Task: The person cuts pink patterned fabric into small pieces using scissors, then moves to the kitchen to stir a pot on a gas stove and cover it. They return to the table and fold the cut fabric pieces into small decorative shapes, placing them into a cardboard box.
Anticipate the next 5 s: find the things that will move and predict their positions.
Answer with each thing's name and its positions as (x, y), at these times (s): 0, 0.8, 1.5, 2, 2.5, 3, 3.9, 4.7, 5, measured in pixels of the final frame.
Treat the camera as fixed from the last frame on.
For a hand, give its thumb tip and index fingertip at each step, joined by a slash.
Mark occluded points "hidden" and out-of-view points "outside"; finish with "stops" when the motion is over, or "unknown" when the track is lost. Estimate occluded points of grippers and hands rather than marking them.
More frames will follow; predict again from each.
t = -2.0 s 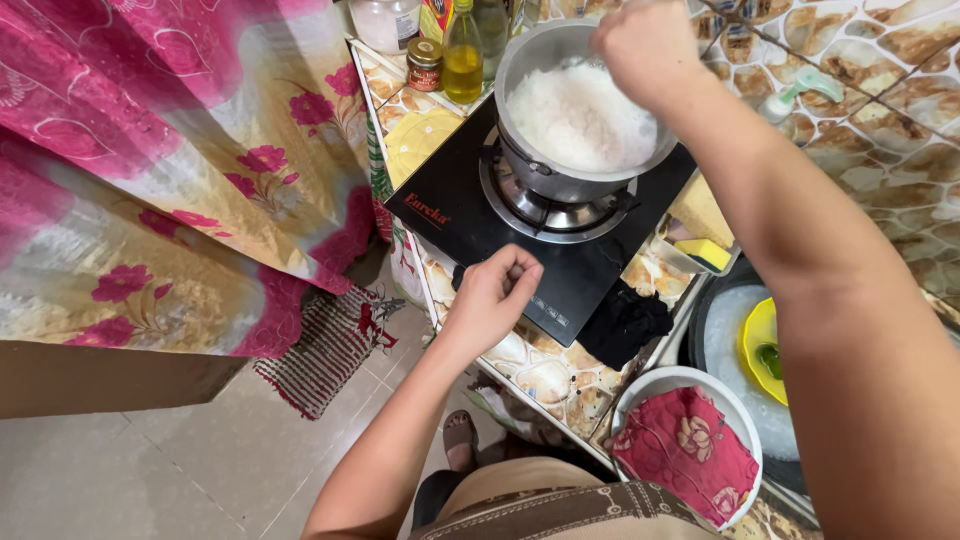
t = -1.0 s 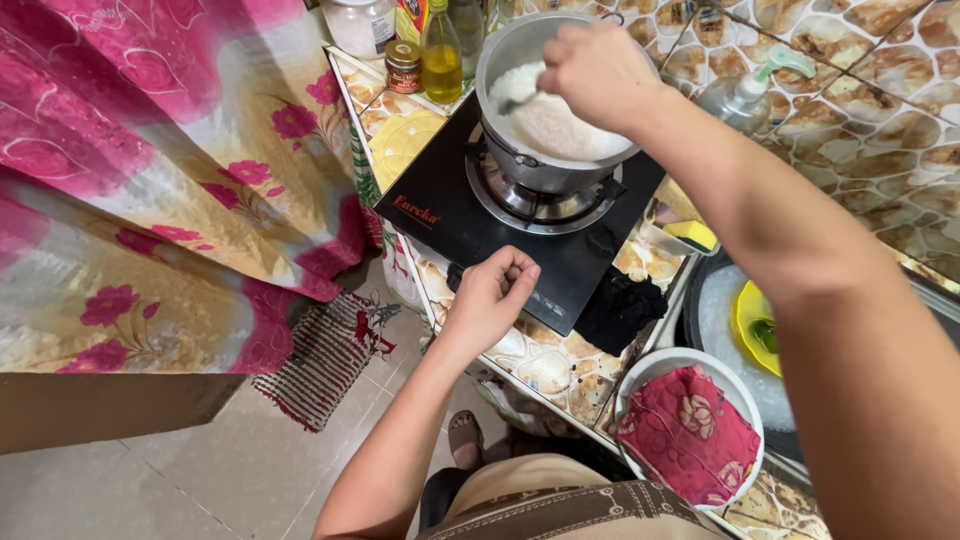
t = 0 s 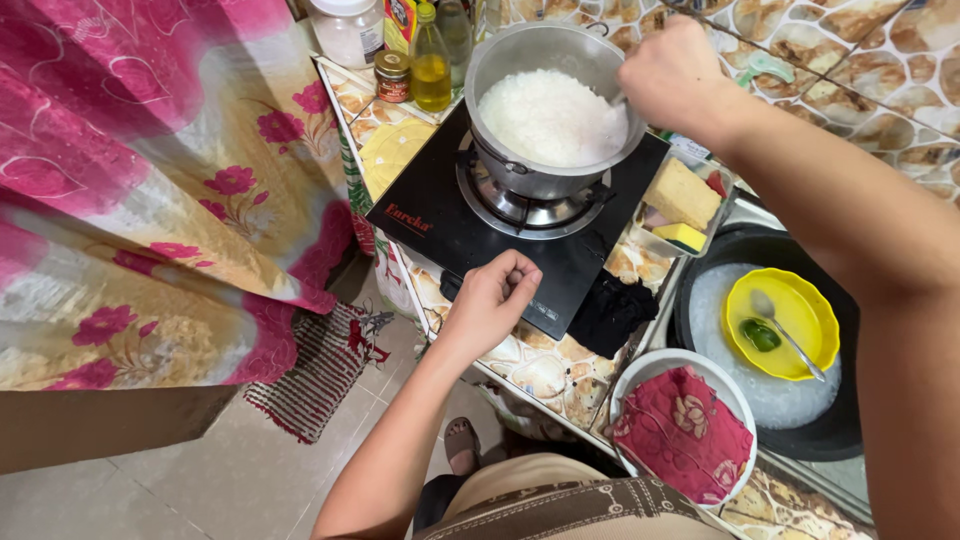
metal fork: (621, 96) (569, 124) (573, 141) (578, 86) (562, 85) (582, 101) (630, 128) (578, 71) (531, 104)
left hand: (538, 276)/(531, 280) (528, 279)/(522, 282) (533, 275)/(526, 277) (523, 280)/(517, 283) (517, 263)/(510, 267) (527, 268)/(522, 273) (551, 279)/(543, 280) (534, 279)/(528, 279) (543, 281)/(536, 281)
right hand: (650, 89)/(651, 89) (593, 113)/(591, 111) (597, 134)/(593, 136) (593, 79)/(591, 80) (596, 79)/(593, 79) (620, 95)/(601, 93) (649, 121)/(648, 120) (596, 59)/(592, 61) (547, 95)/(547, 100)

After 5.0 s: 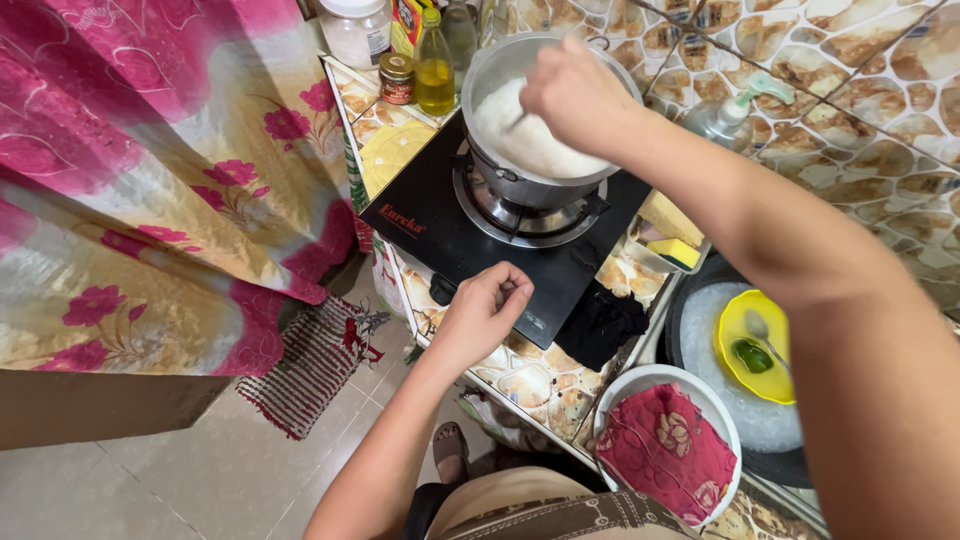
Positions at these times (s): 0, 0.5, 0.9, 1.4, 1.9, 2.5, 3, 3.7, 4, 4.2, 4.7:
metal fork: (526, 114) (611, 125) (550, 105) (515, 95) (514, 105) (616, 79) (578, 159) (519, 128) (559, 111) (512, 107) (522, 48)
right hand: (543, 105)/(543, 110) (638, 110)/(636, 106) (569, 95)/(566, 100) (544, 87)/(538, 86) (554, 81)/(541, 84) (637, 72)/(643, 70) (591, 150)/(603, 140) (538, 112)/(536, 107) (596, 93)/(591, 87) (537, 99)/(535, 88) (547, 31)/(543, 27)

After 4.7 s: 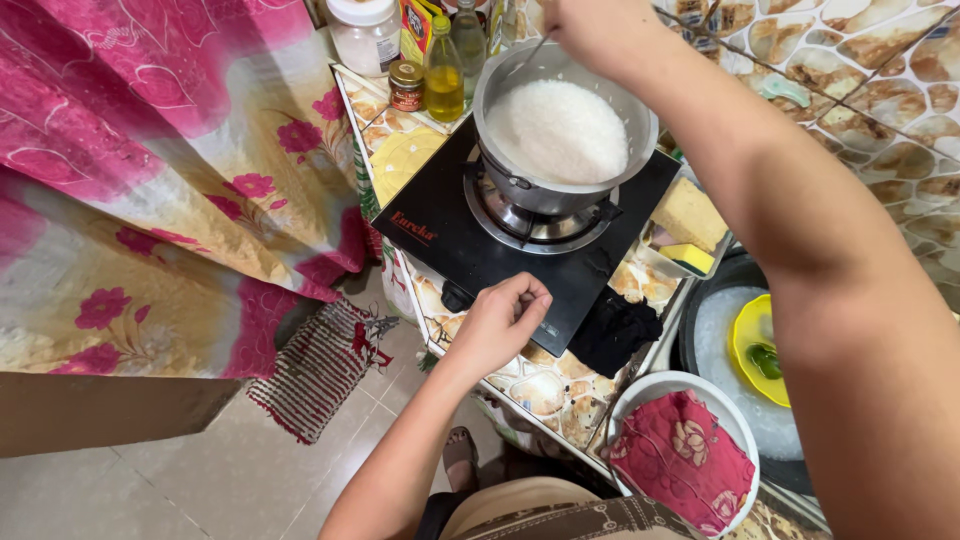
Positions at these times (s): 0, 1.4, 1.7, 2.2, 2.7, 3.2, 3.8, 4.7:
metal fork: (533, 52) (571, 89) (604, 56) (616, 80) (627, 116) (600, 129) (529, 133) (573, 92)
left hand: (546, 300)/(541, 301) (529, 287)/(524, 283) (512, 284)/(506, 279) (521, 287)/(516, 284) (525, 290)/(519, 285) stops
right hand: (557, 35)/(553, 32) (594, 79)/(592, 83) (639, 60)/(625, 55) (637, 86)/(641, 82) (634, 74)/(637, 74) (612, 109)/(617, 92) (553, 118)/(553, 108) (593, 72)/(587, 74)

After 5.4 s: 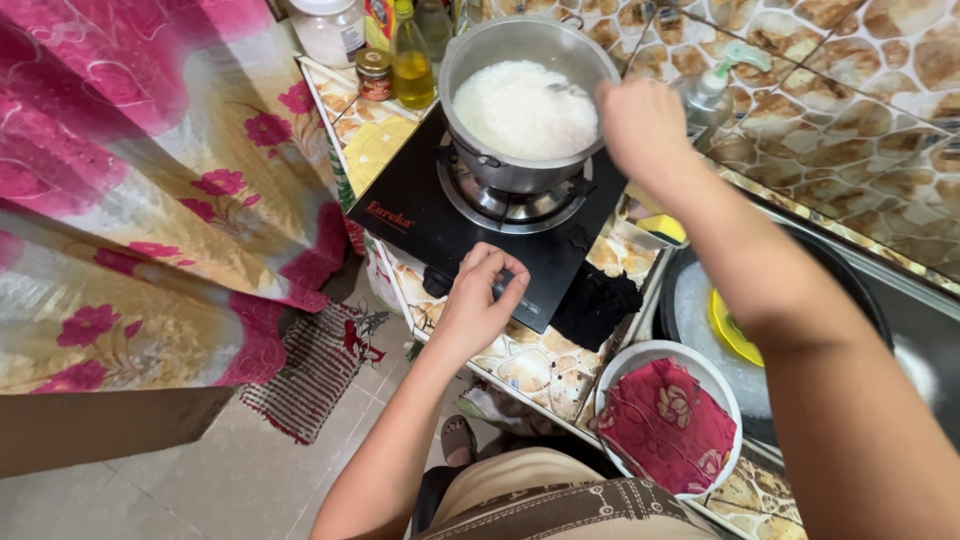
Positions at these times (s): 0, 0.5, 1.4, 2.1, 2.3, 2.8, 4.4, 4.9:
metal fork: (585, 91) (628, 127) (484, 250) stops
red floral cloth potholder: (666, 424) (666, 424) (666, 424) (668, 419) (669, 417) (734, 424) (660, 166) (593, 138)
aluminum pot lid: (669, 420) (669, 420) (669, 420) (669, 420) (669, 420) (669, 420) (622, 163) (572, 128)
left hand: (525, 280)/(519, 276) (545, 289)/(540, 285) (498, 326)/(492, 321) (632, 372)/(626, 364) (641, 384)/(640, 377) (639, 372)/(635, 365) (524, 305)/(516, 302) (499, 302)/(494, 298)
right hand: (625, 103)/(619, 94) (644, 168)/(630, 142) (512, 267)/(508, 255) (661, 425)/(688, 400) (656, 423)/(685, 404) (749, 432)/(753, 424) (665, 146)/(665, 116) unknown

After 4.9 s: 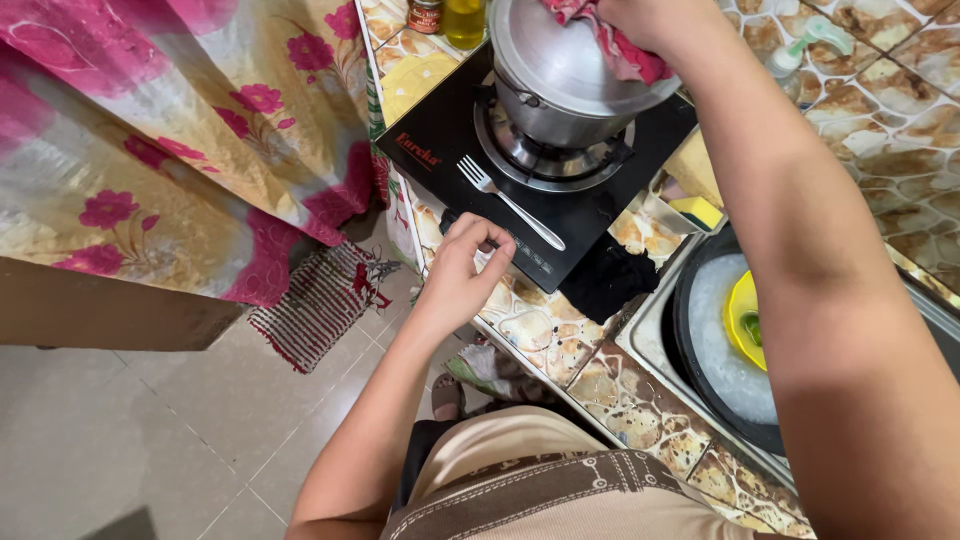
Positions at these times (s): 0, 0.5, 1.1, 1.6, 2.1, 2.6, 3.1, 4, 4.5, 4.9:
red floral cloth potholder: (639, 79) (585, 44) (535, 76) (541, 80) (547, 79) (535, 85) (394, 111) (417, 73) stops
aluminum pot lid: (619, 84) (577, 44) (611, 41) (611, 41) (611, 41) (611, 41) (611, 41) hidden hidden hidden
left hand: (510, 249)/(506, 245) (505, 254)/(499, 250) (496, 262)/(491, 257) (495, 263)/(488, 259) (496, 261)/(491, 256) (498, 268)/(493, 265) (439, 249)/(435, 245) (341, 248)/(345, 245) (313, 311)/(319, 307) (365, 285)/(368, 281)

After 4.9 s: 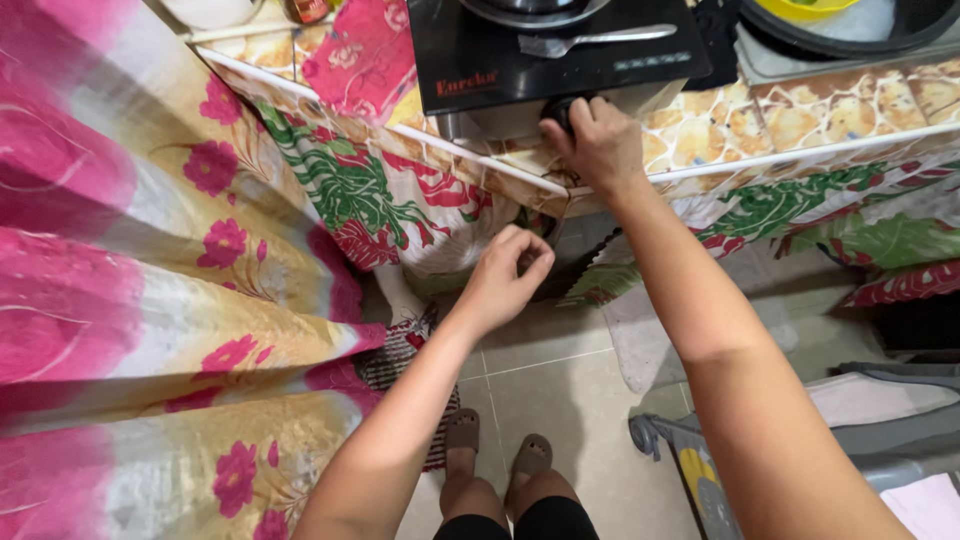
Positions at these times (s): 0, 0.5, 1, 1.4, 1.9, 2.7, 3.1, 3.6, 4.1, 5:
left hand: (549, 257)/(543, 255) (538, 249)/(534, 246) (534, 246)/(530, 243) (537, 247)/(533, 245) (538, 248)/(534, 244) (545, 258)/(541, 253) (552, 258)/(547, 253) (571, 281)/(563, 276) (616, 428)/(610, 417) outside
right hand: (544, 122)/(581, 124) (548, 111)/(582, 117) (549, 109)/(583, 117) (548, 108)/(581, 116) (600, 143)/(605, 112) (596, 155)/(612, 102) (589, 155)/(598, 120) (597, 199)/(603, 170) (629, 431)/(631, 419) outside

